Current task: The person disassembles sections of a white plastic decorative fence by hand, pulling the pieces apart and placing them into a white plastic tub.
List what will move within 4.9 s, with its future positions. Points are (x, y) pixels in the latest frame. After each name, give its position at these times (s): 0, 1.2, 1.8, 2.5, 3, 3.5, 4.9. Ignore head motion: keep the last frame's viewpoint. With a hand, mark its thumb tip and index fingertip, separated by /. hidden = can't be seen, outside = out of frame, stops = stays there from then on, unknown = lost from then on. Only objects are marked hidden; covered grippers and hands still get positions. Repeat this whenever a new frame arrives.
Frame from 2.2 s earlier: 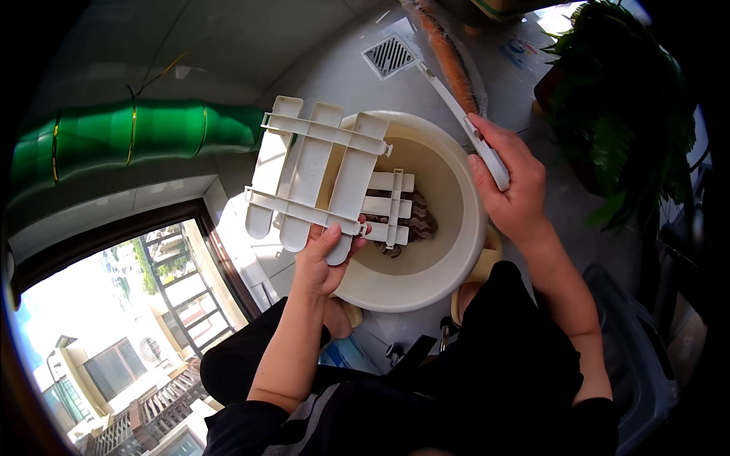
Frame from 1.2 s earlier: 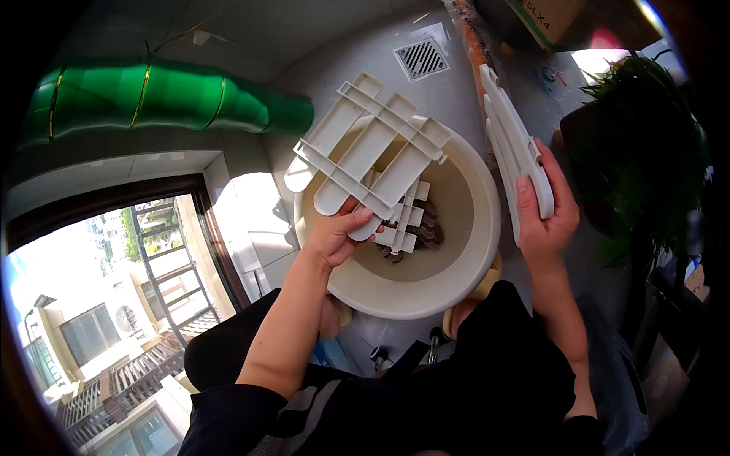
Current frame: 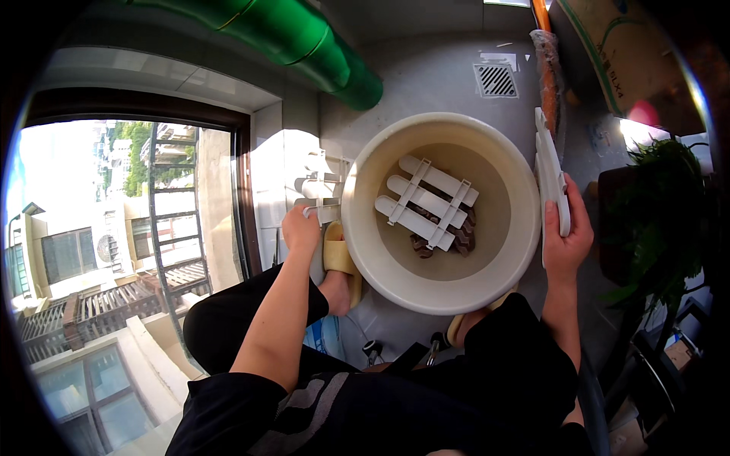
white plastic fence panel: (318, 186) (339, 175) stops
white plastic fence panel: (552, 169) (468, 209) (463, 200) (450, 213) (444, 227) (447, 229) (431, 231)
white plastic fence panel: hidden (559, 226) (541, 239) (542, 247) (537, 258) (529, 266) (525, 267)
left hand: (312, 213)/(306, 206) (450, 188)/(458, 174) (427, 160)/(409, 132) (498, 206)/(491, 180) (499, 201)/(481, 190) (505, 207)/(487, 197) (489, 191)/(469, 195)
right hand: (553, 205)/(567, 178) (504, 199)/(532, 151) (531, 214)/(530, 184) (525, 224)/(532, 194) (503, 214)/(513, 208) (508, 218)/(517, 212) (495, 222)/(509, 214)

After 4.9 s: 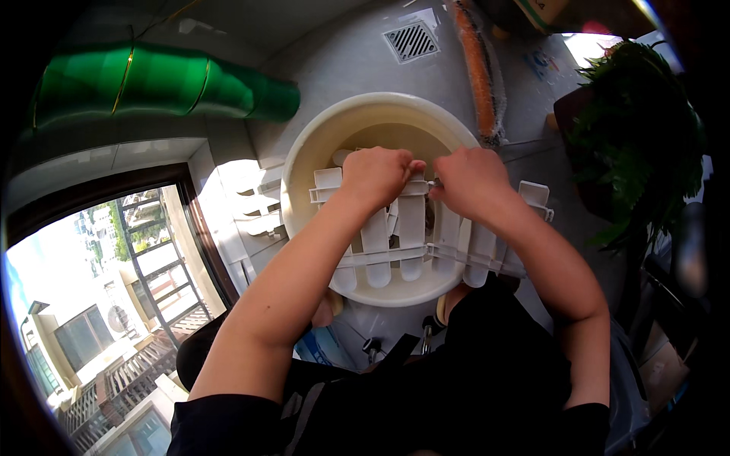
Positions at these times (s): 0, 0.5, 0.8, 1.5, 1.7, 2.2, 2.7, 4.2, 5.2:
white plastic fence panel: (371, 226) (370, 224) (368, 224) (369, 230) (368, 223) (356, 221) (340, 217) (107, 234) (135, 253)
white plastic fence panel: (485, 234) (476, 225) (477, 228) (474, 232) (465, 202) (436, 150) (434, 154) (207, 364) (192, 275)
left hand: (420, 165)/(402, 174) (420, 164)/(403, 172) (414, 165)/(398, 171) (416, 172)/(399, 178) (403, 141)/(385, 155) (338, 121)/(339, 141) (327, 116)/(318, 136) (221, 323)/(194, 260) (238, 316)/(185, 263)
right hand: (437, 196)/(450, 181) (438, 196)/(440, 172) (431, 200)/(435, 183) (428, 204)/(432, 187) (440, 173)/(441, 133) (436, 245)/(414, 185) (425, 211)/(404, 189) (258, 361)/(185, 336) (242, 303)/(189, 297)

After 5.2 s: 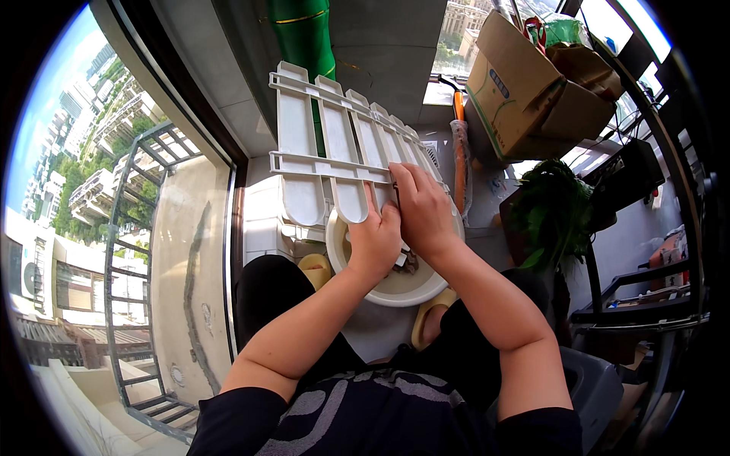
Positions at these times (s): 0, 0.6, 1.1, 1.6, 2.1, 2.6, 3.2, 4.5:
white plastic fence panel: (331, 146) (328, 140) (327, 126) (312, 141) (330, 136) (349, 135) (334, 145) (400, 145)
white plastic fence panel: (416, 160) (401, 154) (405, 142) (422, 166) (435, 172) (443, 178) (440, 188) (441, 220)
left hand: (386, 204)/(365, 170) (381, 208)/(366, 171) (367, 201)/(352, 166) (363, 192)/(355, 161) (375, 200)/(372, 168) (381, 209)/(374, 176) (384, 185)/(382, 173) (389, 201)/(396, 200)
right hand: (399, 194)/(397, 170) (398, 184)/(389, 168) (390, 192)/(388, 166) (393, 191)/(384, 165) (415, 205)/(393, 177) (429, 207)/(403, 189) (406, 206)/(395, 190) (417, 226)/(401, 216)

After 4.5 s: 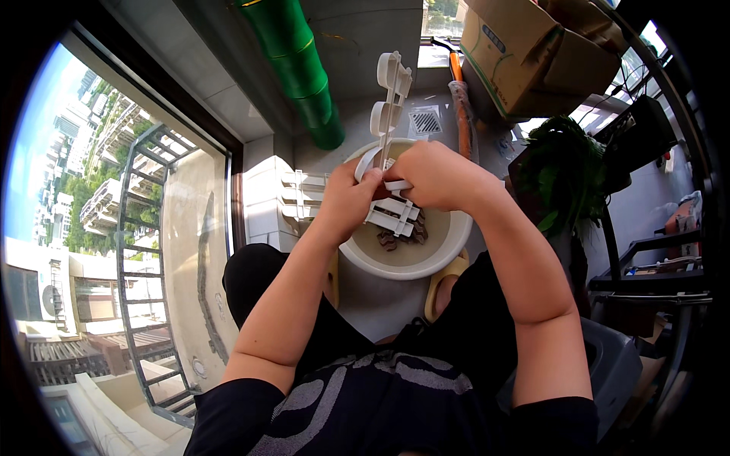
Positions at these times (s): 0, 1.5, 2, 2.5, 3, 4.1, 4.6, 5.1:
white plastic fence panel: (386, 108) (330, 145) (326, 211) (322, 212) (336, 217) (366, 226) (356, 198) (344, 186)
white plastic fence panel: (439, 185) (457, 182) (471, 184) (466, 192) (458, 189) (454, 189) (466, 176) (410, 162)
left hand: (379, 169)/(388, 168) (391, 205)/(411, 163) (392, 183)/(377, 177) (393, 177)/(374, 180) (391, 180)/(379, 184) (368, 162)/(357, 178) (322, 143)/(319, 164) (306, 139)/(327, 147)
right hand: (413, 193)/(395, 184) (409, 207)/(415, 190) (413, 182)/(419, 172) (410, 178)/(413, 179) (415, 178)/(415, 177) (407, 187)/(407, 187) (457, 153)/(465, 140) (458, 106)/(461, 113)

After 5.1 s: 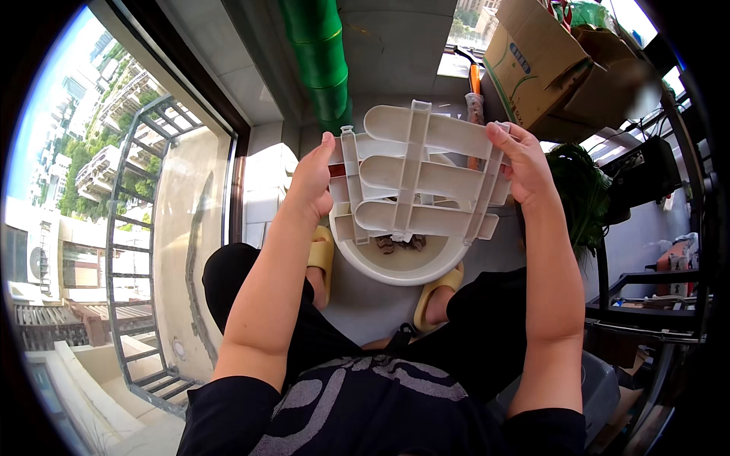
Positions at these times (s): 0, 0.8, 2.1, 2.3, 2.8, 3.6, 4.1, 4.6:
white plastic fence panel: (359, 186) (305, 116) (270, 206) (262, 209) hidden hidden hidden hidden
white plastic fence panel: (431, 171) (306, 106) (275, 209) (266, 199) hidden hidden hidden hidden
white plastic fence panel: (405, 228) (405, 228) (340, 141) (284, 167) (265, 190) (276, 179) stops
brown zigzag-patterned cloth: (401, 241) (401, 241) (401, 241) (401, 241) (401, 241) (401, 241) (403, 213) (391, 202)
left hand: (327, 132)/(346, 142) (266, 97)/(260, 94) (248, 224)/(233, 231) (257, 224)/(257, 226) (255, 229)/(262, 221) (261, 205)/(267, 215) (313, 162)/(312, 171) (370, 178)/(394, 188)
right hand: (488, 123)/(488, 130) (427, 55)/(427, 54) (389, 141)/(365, 141) (310, 169)/(288, 162) (307, 186)/(309, 153) (413, 231)/(417, 217) (414, 210)/(414, 197) (364, 216)/(373, 203)

